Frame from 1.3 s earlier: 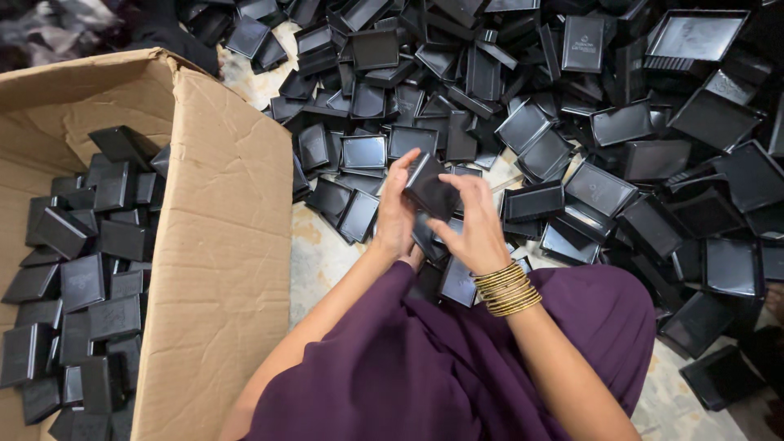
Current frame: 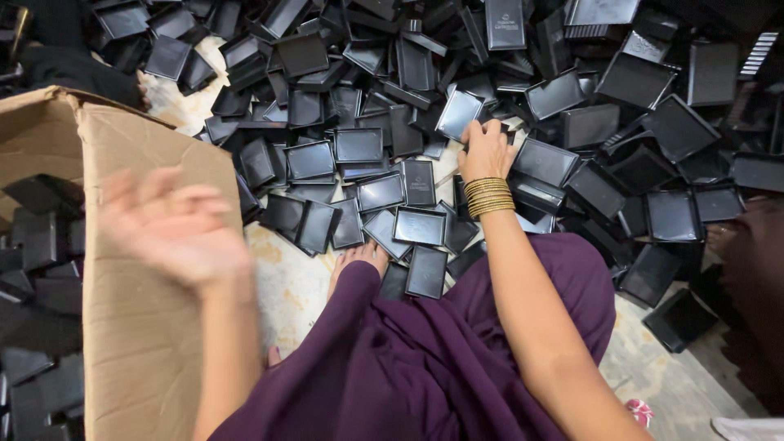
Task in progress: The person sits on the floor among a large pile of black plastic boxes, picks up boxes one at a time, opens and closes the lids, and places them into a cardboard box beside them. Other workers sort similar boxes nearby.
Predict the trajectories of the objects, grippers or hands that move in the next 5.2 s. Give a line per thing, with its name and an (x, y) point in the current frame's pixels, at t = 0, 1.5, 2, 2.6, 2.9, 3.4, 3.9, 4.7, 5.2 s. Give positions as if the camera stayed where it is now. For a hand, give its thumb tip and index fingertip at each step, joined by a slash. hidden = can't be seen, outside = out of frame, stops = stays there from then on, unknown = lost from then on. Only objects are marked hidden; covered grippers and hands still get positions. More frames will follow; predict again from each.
black plastic box: hidden (343, 189) (354, 195) (366, 190) (368, 195) (364, 204) (402, 167) (399, 164) hidden
left hand: (109, 226)/(141, 185) (343, 163)/(341, 155) (337, 158)/(343, 149) (338, 178)/(353, 163) (349, 182)/(364, 165) (358, 180)/(360, 182) (366, 190)/(368, 176) (381, 201)/(372, 189) (60, 242)/(83, 227)
right hand: (461, 150)/(470, 133) (360, 223)/(375, 176) (362, 224)/(373, 169) (367, 220)/(383, 160) (365, 225)/(378, 164) (377, 219)/(379, 183) (411, 182)/(410, 163) (407, 185)/(412, 165) (569, 58)/outside

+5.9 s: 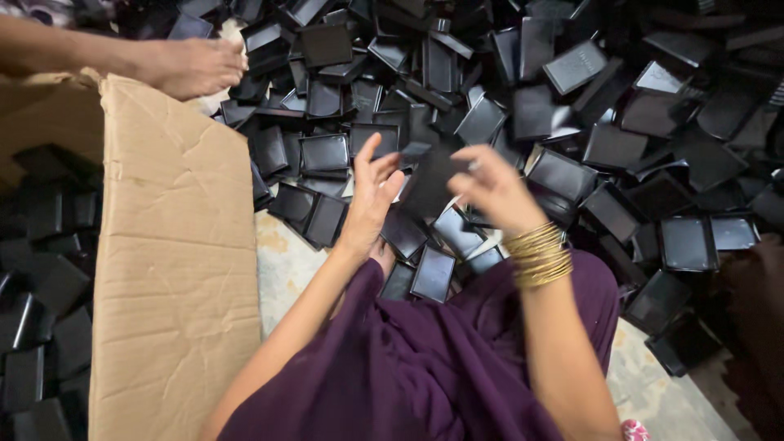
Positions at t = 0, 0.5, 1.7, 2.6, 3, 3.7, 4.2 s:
black plastic box: (429, 179) (326, 185) (379, 207) (416, 175) (423, 180) (437, 170) (430, 170)
left hand: (392, 172)/(376, 136) (285, 179)/(305, 154) (346, 180)/(370, 161) (373, 178)/(388, 173) (392, 199)/(387, 194) (400, 204)/(397, 201) (394, 190)/(397, 183)
right hand: (454, 180)/(455, 157) (410, 204)/(405, 184) (377, 230)/(390, 173) (416, 186)/(415, 168) (419, 188)/(425, 161) (439, 176)/(440, 156) (433, 179)/(436, 151)

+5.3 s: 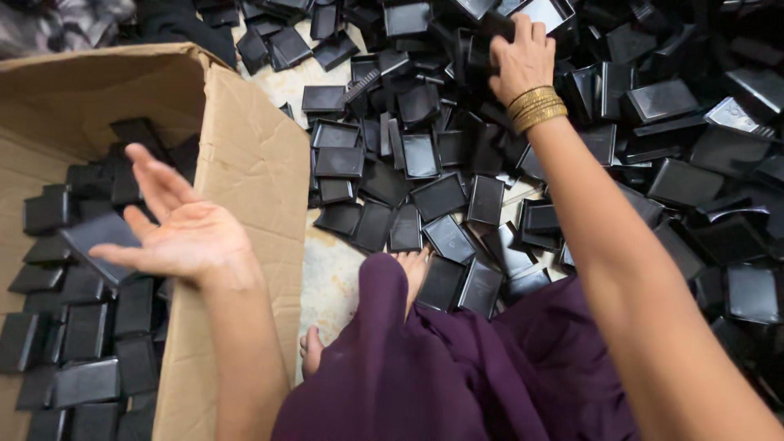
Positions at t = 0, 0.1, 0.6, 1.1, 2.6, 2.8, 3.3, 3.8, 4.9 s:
black plastic box: (103, 243) (142, 269) hidden hidden hidden hidden hidden hidden hidden
black plastic box: (492, 37) (490, 68) (455, 204) (407, 207) (439, 213) (433, 216) (107, 172) hidden hidden
black plastic box: hidden hidden hidden hidden hidden hidden (499, 235) (431, 204) (387, 182)
left hand: (87, 246)/(122, 199) (131, 209)/(149, 170) (430, 182)/(456, 173) (375, 184)/(400, 166) (445, 204)/(417, 203) (438, 204)/(406, 211) (132, 212)/(155, 160) (407, 184)/(396, 164) (408, 178)/(389, 161)
right hand: (486, 82)/(493, 55) (484, 106)/(505, 80) (454, 221)/(462, 210) (474, 214)/(499, 211) (443, 240)/(451, 195) (440, 236)/(446, 211) (485, 209)/(497, 193) (430, 232)/(428, 222) (470, 192)/(469, 176)

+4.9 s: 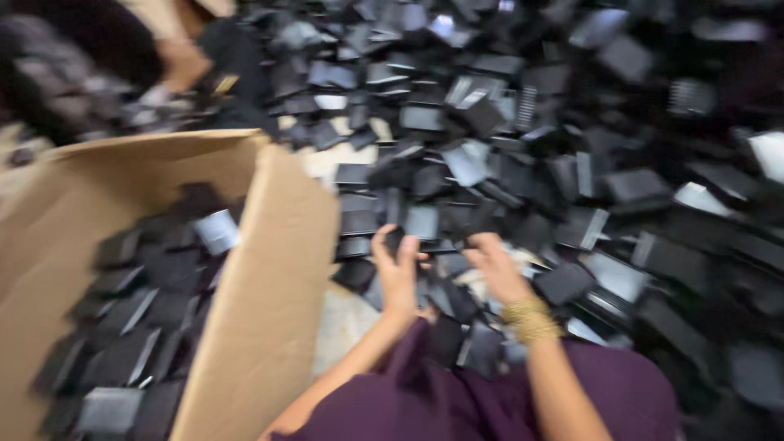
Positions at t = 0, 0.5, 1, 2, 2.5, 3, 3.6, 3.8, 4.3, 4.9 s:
black plastic box: (394, 243) (433, 235) (434, 242) (416, 259) (417, 262) hidden hidden hidden hidden hidden
black plastic box: hidden hidden hidden (437, 339) (437, 339) (437, 339) (437, 339) (437, 339) (458, 318) (427, 310)
left hand: (412, 240)/(397, 226) (440, 231)/(428, 211) (420, 220)/(429, 210) (407, 247)/(406, 254) unknown
right hand: (470, 257)/(469, 243) (429, 233)/(434, 205) (416, 250)/(425, 204) (439, 274)/(440, 262) (424, 284)/(435, 284) (465, 263)/(465, 258) (459, 326)/(466, 312) (448, 352)/(459, 323) (463, 300)/(474, 293) (506, 246)/(515, 237)

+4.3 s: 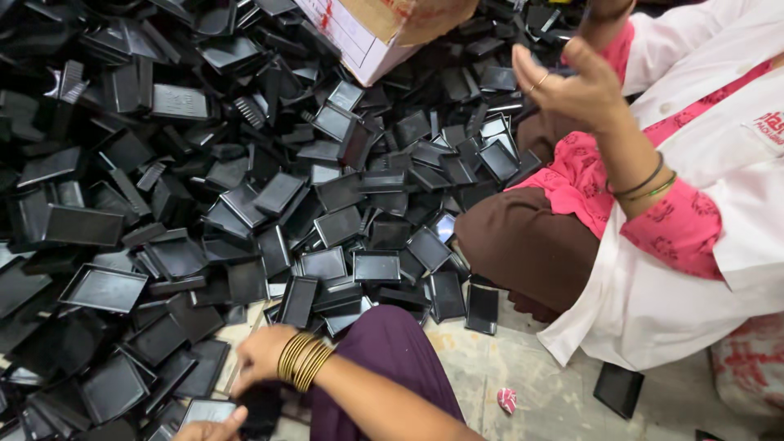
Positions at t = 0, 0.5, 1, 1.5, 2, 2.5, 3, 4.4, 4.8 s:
black plastic box: (257, 410) (226, 436) (184, 354) outside hidden hidden hidden hidden hidden
black plastic box lid: hidden (207, 305) (200, 349) outside hidden hidden hidden hidden hidden
black plastic box: (274, 249) (274, 249) (274, 249) (274, 249) (275, 241) (281, 255) (206, 328) (177, 369) (175, 376)
left hand: (260, 405)/(253, 407) (263, 411)/(241, 392) (189, 357)/(165, 356) outside outside (314, 327)/(303, 313) (159, 347)/(178, 327) (147, 378)/(157, 349) (163, 369)/(161, 358)
right hand: (242, 396)/(250, 375) (230, 316)/(236, 296) (223, 340)/(215, 337) (283, 284)/(285, 260) (273, 258)/(294, 231) (289, 255)/(297, 229) (235, 307)/(224, 301) (188, 388)/(176, 331) (197, 406)/(165, 342)

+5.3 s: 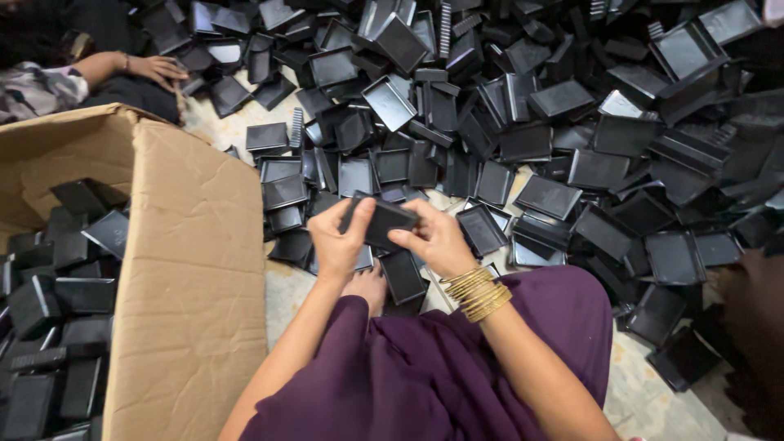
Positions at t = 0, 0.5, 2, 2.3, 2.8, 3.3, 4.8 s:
black plastic box half: (526, 143) (526, 143) (526, 143) (526, 143) (526, 143) (526, 143) (521, 113)
left hand: (367, 204)/(366, 211) (94, 244)/(117, 212) (333, 204)/(346, 184) (341, 204)/(354, 185) (353, 201)/(362, 196) (356, 208)/(338, 227) (359, 204)/(370, 211)
right hand: (393, 237)/(395, 219) (464, 165)/(469, 151) (373, 234)/(384, 192) (371, 234)/(381, 191) (370, 247)/(380, 190) (376, 243)/(379, 224) (501, 137)/(538, 102)

